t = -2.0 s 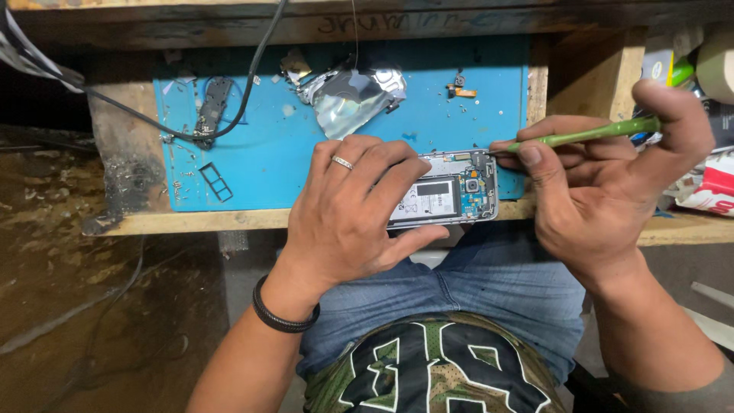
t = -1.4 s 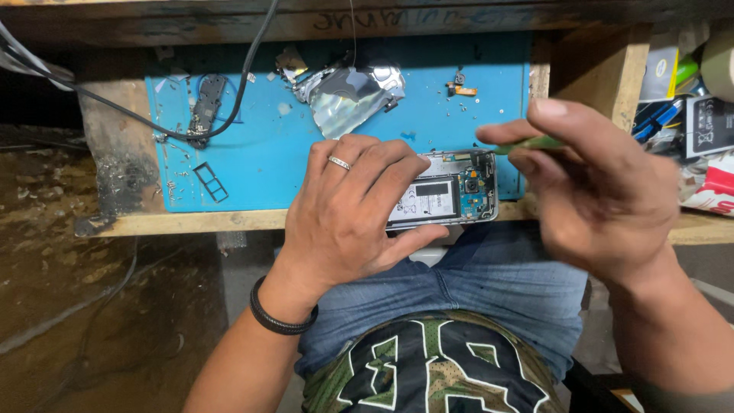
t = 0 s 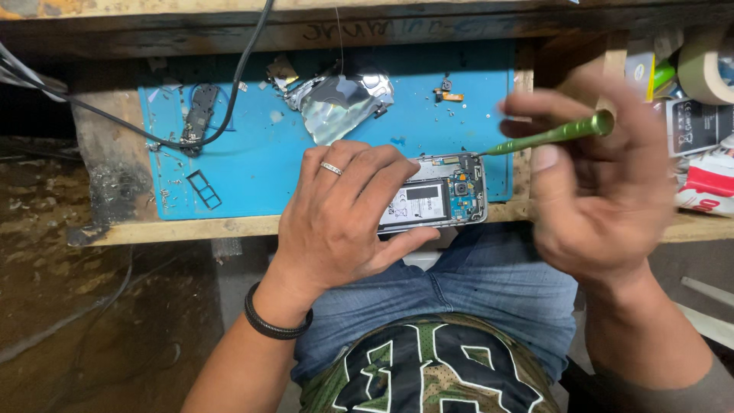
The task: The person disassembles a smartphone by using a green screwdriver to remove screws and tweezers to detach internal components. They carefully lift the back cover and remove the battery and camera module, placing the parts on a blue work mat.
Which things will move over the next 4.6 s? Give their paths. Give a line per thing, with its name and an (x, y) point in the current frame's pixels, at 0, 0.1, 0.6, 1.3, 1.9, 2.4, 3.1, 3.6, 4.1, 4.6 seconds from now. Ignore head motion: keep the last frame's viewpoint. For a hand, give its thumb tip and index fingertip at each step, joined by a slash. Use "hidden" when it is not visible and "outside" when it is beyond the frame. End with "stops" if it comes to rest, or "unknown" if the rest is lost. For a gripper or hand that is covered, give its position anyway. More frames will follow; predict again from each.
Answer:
green screwdriver: (550, 135) (549, 138) (605, 153) (671, 169) stops
curved metal tweezers: hidden hidden hidden hidden (663, 190) (617, 215) (506, 194) (523, 180) (621, 208) (593, 199)
gray curved plastic phone bracket: (476, 180) (476, 180) (476, 180) (476, 180) (482, 184) (439, 127) (427, 105) stops
left hand: (437, 235)/(409, 167) (436, 235)/(408, 167) (435, 232)/(404, 165) (437, 234)/(407, 166) (474, 227)/(486, 148) (445, 152)/(453, 80) (437, 224)/(424, 164) (435, 225)/(422, 165) (424, 219)/(411, 172) (434, 222)/(415, 174)
right hand: (521, 152)/(580, 87) (522, 142)/(581, 77) (699, 160)/(688, 153) (708, 154)/(693, 146) (638, 180)/(617, 168) (579, 198)/(581, 187) (484, 203)/(490, 186) (496, 191)/(497, 168) (586, 199)/(575, 180) (552, 196)/(557, 176)

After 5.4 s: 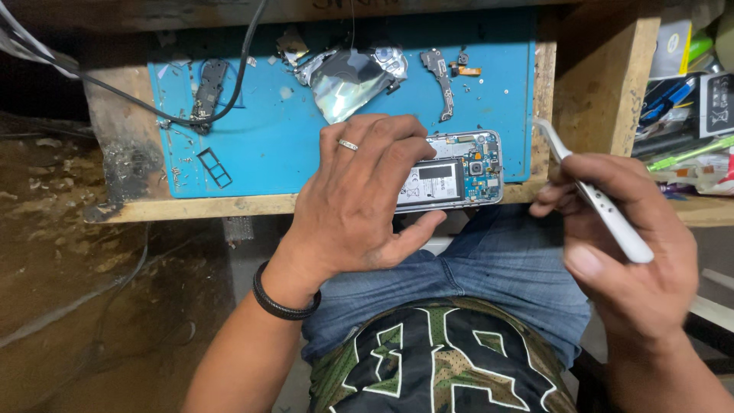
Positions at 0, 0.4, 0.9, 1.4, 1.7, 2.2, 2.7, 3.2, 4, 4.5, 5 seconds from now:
curved metal tweezers: (594, 195) (539, 212) (490, 208) (500, 195) (502, 221) (536, 223) (525, 221) (518, 223) (526, 220) (472, 185) (437, 165)
left hand: (436, 217)/(425, 151) (439, 214)/(425, 156) (437, 217)/(426, 156) (435, 219)/(424, 155) (436, 222)/(435, 172) (432, 222)/(476, 202) (434, 218)/(472, 209) (437, 222)/(471, 211) (420, 223)/(392, 162) (417, 225)/(377, 149) (415, 227)/(376, 149)
right hand: (570, 241)/(579, 172) (535, 225)/(542, 196) (479, 217)/(490, 193) (480, 212)/(496, 192) (488, 231)/(489, 200) (524, 235)/(529, 203) (515, 231)/(518, 209) (506, 230)/(517, 209) (525, 229)/(535, 209) (467, 194)/(472, 172) (445, 174)/(443, 158)

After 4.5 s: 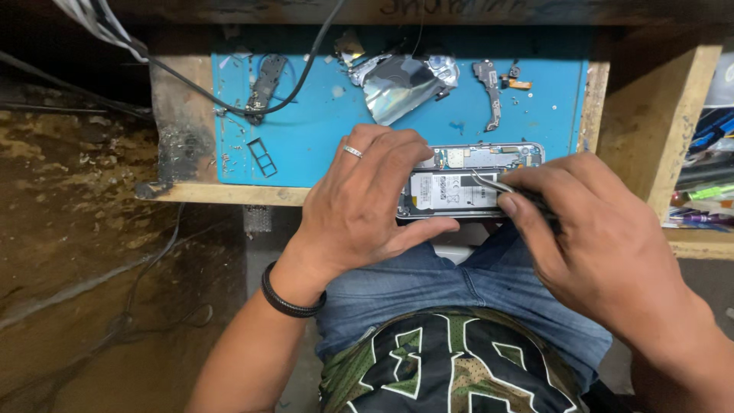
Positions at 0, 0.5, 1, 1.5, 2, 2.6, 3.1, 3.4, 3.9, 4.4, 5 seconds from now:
curved metal tweezers: (514, 193) (479, 169) (477, 169) (475, 168) (503, 165) (494, 163) (503, 171) (471, 166) (475, 170) (522, 208) (536, 188)
left hand: (454, 227)/(425, 148) (451, 229)/(424, 148) (452, 225)/(425, 147) (453, 225)/(426, 145) (455, 227)/(428, 144) (452, 227)/(428, 144) (453, 228)/(426, 145) (453, 226)/(427, 145) (451, 227)/(426, 148) (450, 226)/(441, 143) (452, 224)/(444, 160)
right hand: (507, 201)/(515, 180) (487, 179)/(486, 164) (485, 193)/(476, 168) (484, 172)/(480, 156) (487, 170)/(485, 150) (483, 163)/(480, 146) (496, 179)/(494, 155) (488, 186)/(486, 163) (486, 174)/(485, 159) (523, 215)/(519, 191) (528, 197)/(530, 172)

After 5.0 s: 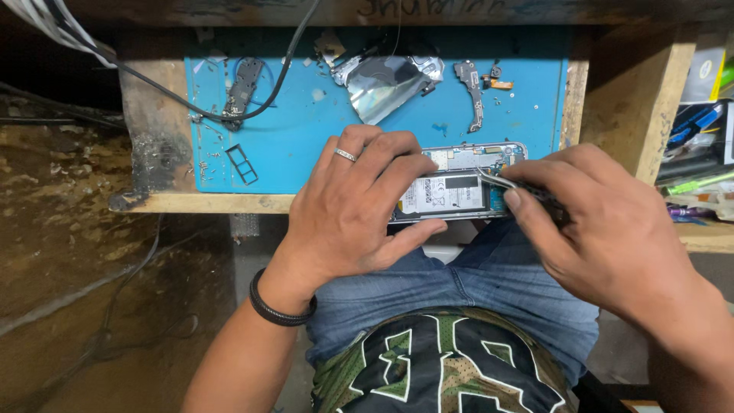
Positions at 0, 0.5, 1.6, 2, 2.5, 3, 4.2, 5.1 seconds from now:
opened smartphone: (456, 182) (456, 186) (456, 185) (460, 190) (445, 192) (445, 192) (456, 193) (476, 213)
curved metal tweezers: (522, 189) (505, 181) (688, 160) (525, 84) (614, 163) (685, 225) (675, 216) hidden
left hand: (439, 227)/(429, 163) (441, 231)/(422, 167) (439, 221)/(416, 171) (438, 230)/(421, 181) (372, 328)/(357, 319) outside/(431, 396) (421, 221)/(440, 213) (417, 240)/(438, 225)
right hand: (514, 198)/(515, 173) (488, 197)/(496, 169) (628, 172)/(629, 162) (526, 94)/(533, 86) (669, 211)/(654, 200) (667, 206)/(662, 208) (678, 202)/(685, 195) outside

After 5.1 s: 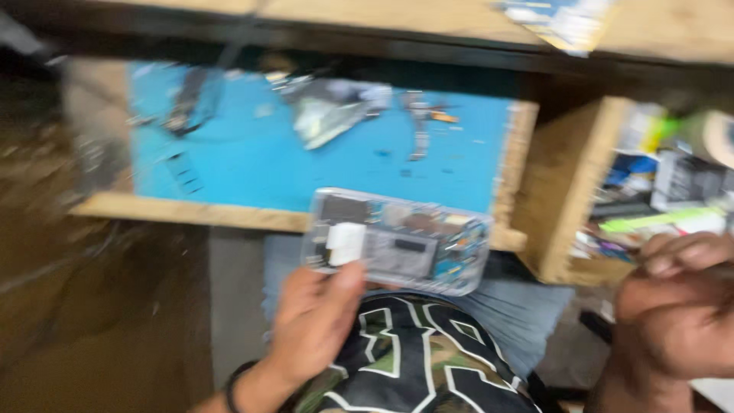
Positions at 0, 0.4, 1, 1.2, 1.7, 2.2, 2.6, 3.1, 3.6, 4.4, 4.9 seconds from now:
opened smartphone: (397, 241) (338, 218) (397, 233) (394, 235) (384, 221) (369, 222) (366, 226) (367, 226) (368, 224) (377, 225) (375, 225)
green screwdriver: (663, 220) (663, 220) (658, 207) (641, 216) (535, 271) (442, 296) (432, 294) (443, 309) (455, 314) (510, 278) (451, 267)
left hand: (346, 263)/(370, 247) (301, 216)/(309, 171) (403, 278)/(412, 174) (394, 271)/(422, 179) (409, 277)/(418, 218) (411, 267)/(411, 240) (407, 266)/(408, 244) (417, 263)/(425, 240) (433, 264)/(429, 250) (440, 259)/(433, 241) (439, 261)/(433, 241)
right hand: (673, 264)/(674, 250) (660, 221)/(657, 211) (664, 214)/(666, 200) (671, 228)/(689, 208) (502, 249)/(598, 223) (447, 284)/(486, 281) (482, 273)/(501, 251) (480, 279)/(507, 255) (472, 287)/(524, 271) (490, 246)/(550, 231) (475, 249)/(491, 230)

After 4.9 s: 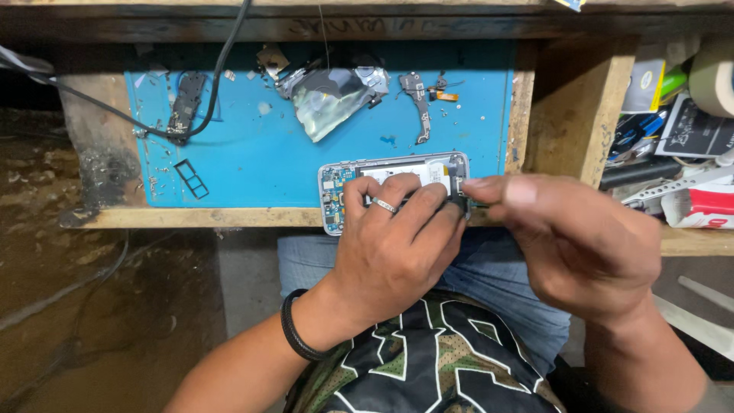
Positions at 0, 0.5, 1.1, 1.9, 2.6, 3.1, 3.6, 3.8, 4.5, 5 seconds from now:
opened smartphone: (395, 192) (391, 196) (386, 221) (369, 205) (421, 178) (444, 179) (442, 181) (440, 181) (440, 195) (437, 204)
green screwdriver: (482, 201) (517, 205) (510, 213) (503, 209) (685, 181) (631, 143) (625, 132) (558, 142) hidden hidden
left hand: (460, 229)/(452, 208) (459, 231)/(451, 211) (447, 234)/(444, 208) (415, 224)/(423, 194) (485, 200)/(497, 176) (502, 200)/(500, 153) (500, 203)/(496, 157) (498, 203)/(496, 157) (494, 176)/(495, 158) (496, 177)/(511, 155)
right hand: (496, 211)/(514, 185) (500, 207)/(539, 158) (492, 241)/(537, 210) (485, 228)/(510, 193) (646, 187)/outside (574, 146)/(703, 101) (561, 138)/(688, 90) (537, 152)/(609, 113) (558, 148)/(595, 95) (568, 164)/(634, 108)

